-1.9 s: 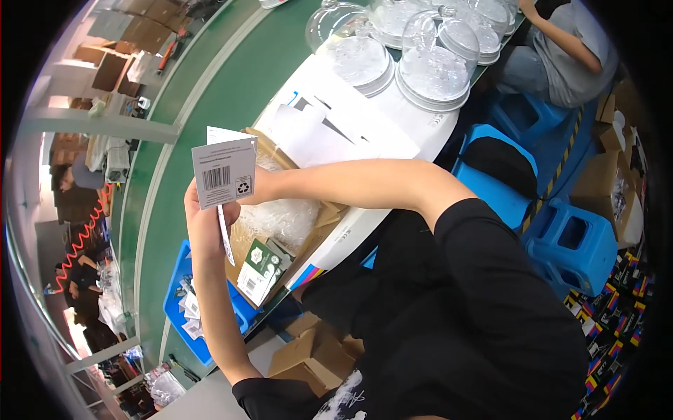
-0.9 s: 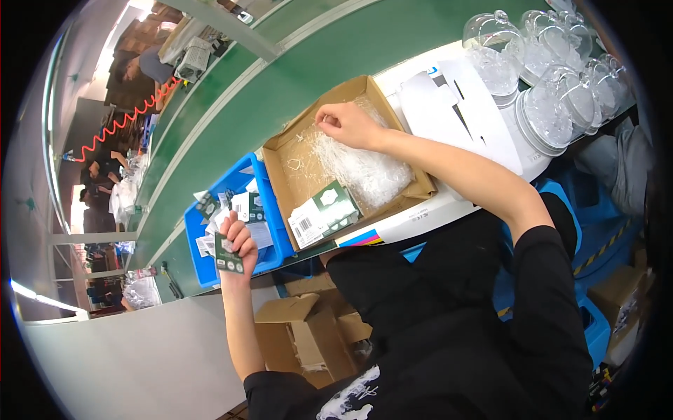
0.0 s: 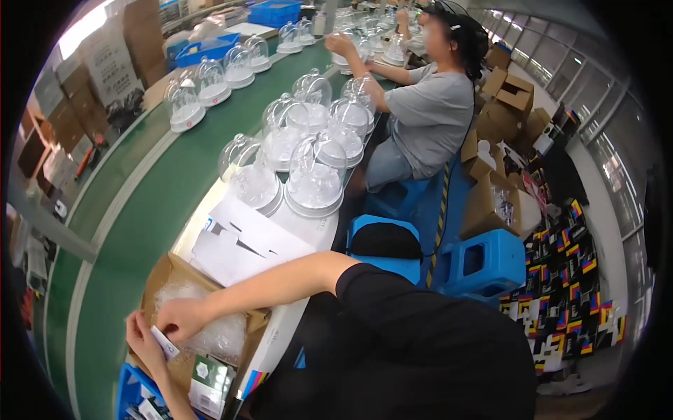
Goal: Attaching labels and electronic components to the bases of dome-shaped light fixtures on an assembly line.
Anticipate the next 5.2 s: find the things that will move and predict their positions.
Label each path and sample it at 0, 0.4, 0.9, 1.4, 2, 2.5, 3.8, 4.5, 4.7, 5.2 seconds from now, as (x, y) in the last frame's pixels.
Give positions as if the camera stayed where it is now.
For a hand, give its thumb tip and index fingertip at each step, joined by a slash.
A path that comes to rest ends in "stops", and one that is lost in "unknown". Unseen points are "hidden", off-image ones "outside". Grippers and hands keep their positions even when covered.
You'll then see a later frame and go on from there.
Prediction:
folded green and white barcode tag: (164, 342) (162, 334) (168, 338) (168, 332) (165, 345) (166, 348) (154, 329) (145, 319) (153, 320) (160, 312)
left hand: (137, 315)/(141, 312) (137, 307)/(142, 307) (145, 309)/(150, 309) (142, 308)/(143, 305) (138, 316)/(142, 311) (142, 315)/(145, 311) (148, 317)/(151, 324) (127, 317)/(133, 315) (130, 315)/(137, 312) (149, 310)/(151, 305)
right hand: (171, 338)/(171, 334) (165, 318)/(160, 318) (166, 319)/(163, 319) (161, 317)/(151, 314) (165, 330)/(156, 327) (163, 329)/(159, 326) (159, 321)/(156, 318) (159, 313)/(156, 311) (162, 311)/(161, 312) (162, 295)/(158, 293)

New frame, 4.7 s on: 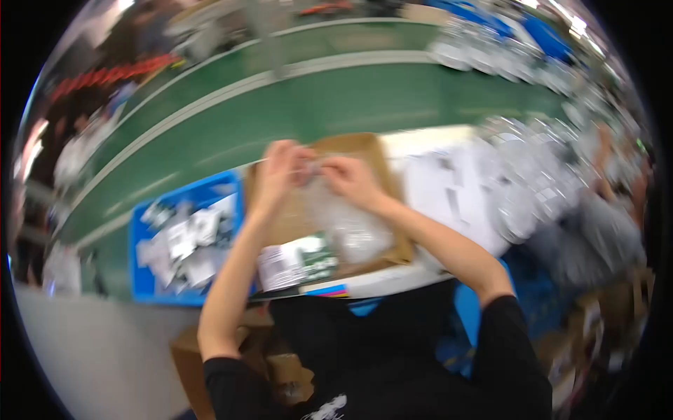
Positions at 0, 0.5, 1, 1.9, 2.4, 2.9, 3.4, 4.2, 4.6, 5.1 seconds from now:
folded green and white barcode tag: (308, 170) (323, 170) (312, 171) (315, 176) (313, 174) (309, 176) hidden hidden hidden hidden
left hand: (294, 147)/(300, 151) (319, 160)/(324, 158) (303, 162)/(308, 155) (309, 160)/(313, 158) (312, 163)/(315, 162) (314, 165)/(317, 165) (330, 166)/(332, 162) stops
right hand: (323, 171)/(319, 171) (340, 160)/(337, 156) (326, 164)/(318, 156) (327, 161)/(326, 159) (326, 164)/(326, 161) (324, 165)/(328, 163) (338, 166)/(340, 162) stops

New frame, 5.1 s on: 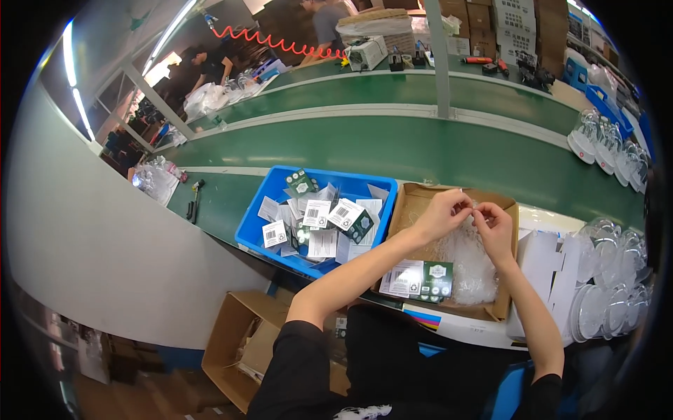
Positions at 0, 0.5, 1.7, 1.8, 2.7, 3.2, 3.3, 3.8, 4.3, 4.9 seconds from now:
folded green and white barcode tag: hidden (467, 211) (274, 188) (276, 191) hidden hidden hidden hidden hidden hidden
folded green and white barcode tag: (421, 279) (421, 279) (421, 279) (421, 279) (419, 282) (413, 263) (411, 257) (436, 205) (452, 215) (452, 216)
left hand: (469, 210)/(469, 207) (466, 210)/(467, 208) (276, 167)/(275, 160) (276, 169)/(275, 161) (426, 279)/(424, 270) (420, 248)/(410, 244) (419, 234)/(408, 236) (427, 196)/(436, 177) (433, 218)/(445, 187) (446, 215)/(448, 204)
right hand: (475, 212)/(475, 210) (473, 214)/(473, 213) (461, 216)/(462, 214) (462, 216)/(462, 214) (458, 228)/(460, 223) (459, 220)/(462, 219) (458, 217)/(461, 215) (475, 211)/(475, 208) (471, 216)/(471, 212) (465, 218)/(463, 212)

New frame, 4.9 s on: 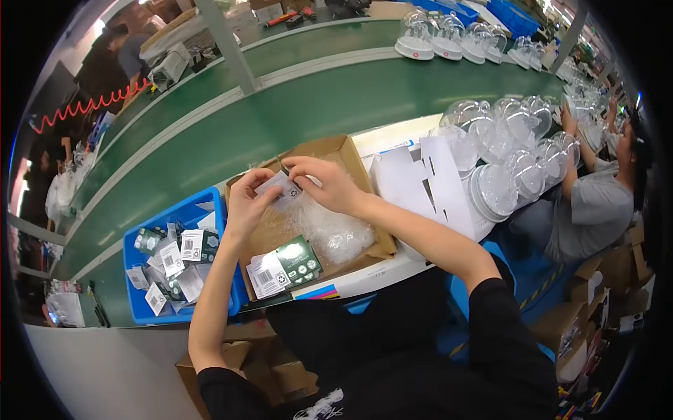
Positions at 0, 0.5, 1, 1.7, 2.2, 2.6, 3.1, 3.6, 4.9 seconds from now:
left hand: (279, 188)/(276, 177) (280, 180)/(268, 167) (272, 176)/(270, 170) (271, 178)/(274, 169) (276, 179)/(277, 175) (276, 182)/(278, 176) (277, 185)/(280, 183) (280, 187)/(282, 186) (270, 183)/(267, 184)
right hand: (298, 181)/(293, 176) (297, 185)/(291, 180) (297, 184)/(290, 181) (304, 168)/(297, 163) (300, 175)/(293, 166) (299, 178)/(292, 168) (297, 180)/(290, 173) (298, 183)/(288, 175) (296, 189)/(291, 181)

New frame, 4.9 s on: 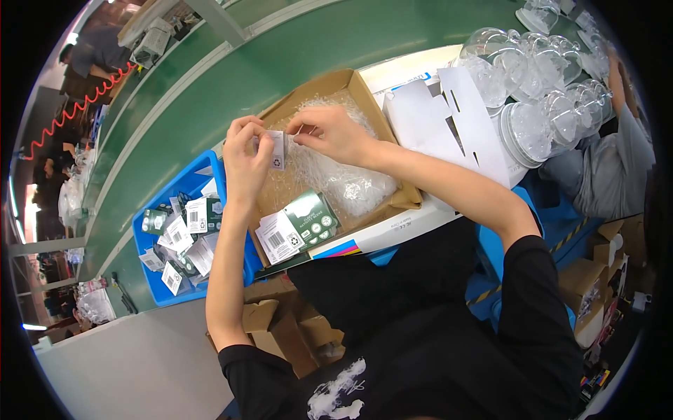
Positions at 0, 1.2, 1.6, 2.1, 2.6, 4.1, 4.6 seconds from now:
folded green and white barcode tag: (270, 149) (276, 130) (277, 147) (277, 150) (279, 154) stops
left hand: (268, 137)/(265, 138) (272, 129)/(272, 123) (277, 133)/(277, 128) (281, 136)/(281, 131) (282, 136)/(281, 132) (279, 138)/(279, 133) (276, 144)/(277, 144)

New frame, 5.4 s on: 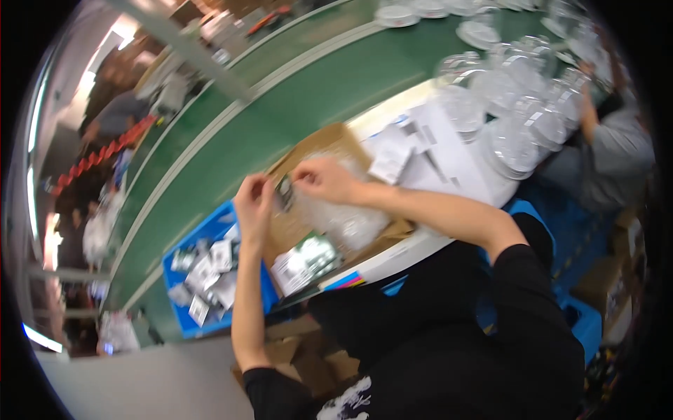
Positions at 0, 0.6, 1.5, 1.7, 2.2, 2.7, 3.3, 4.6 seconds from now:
folded green and white barcode tag: (284, 193) (223, 253) (223, 253) (223, 253) (223, 253) (223, 253) hidden hidden
folded green and white barcode tag: (390, 162) (390, 162) (287, 156) (268, 162) (276, 170) (283, 170) hidden (313, 211)
left hand: (265, 184)/(264, 184) (222, 207)/(216, 195) (263, 161)/(253, 145) (249, 172)/(242, 161) (273, 171)/(268, 160) (275, 173)/(276, 163) (286, 181)/(285, 173) (291, 184)/(293, 182)

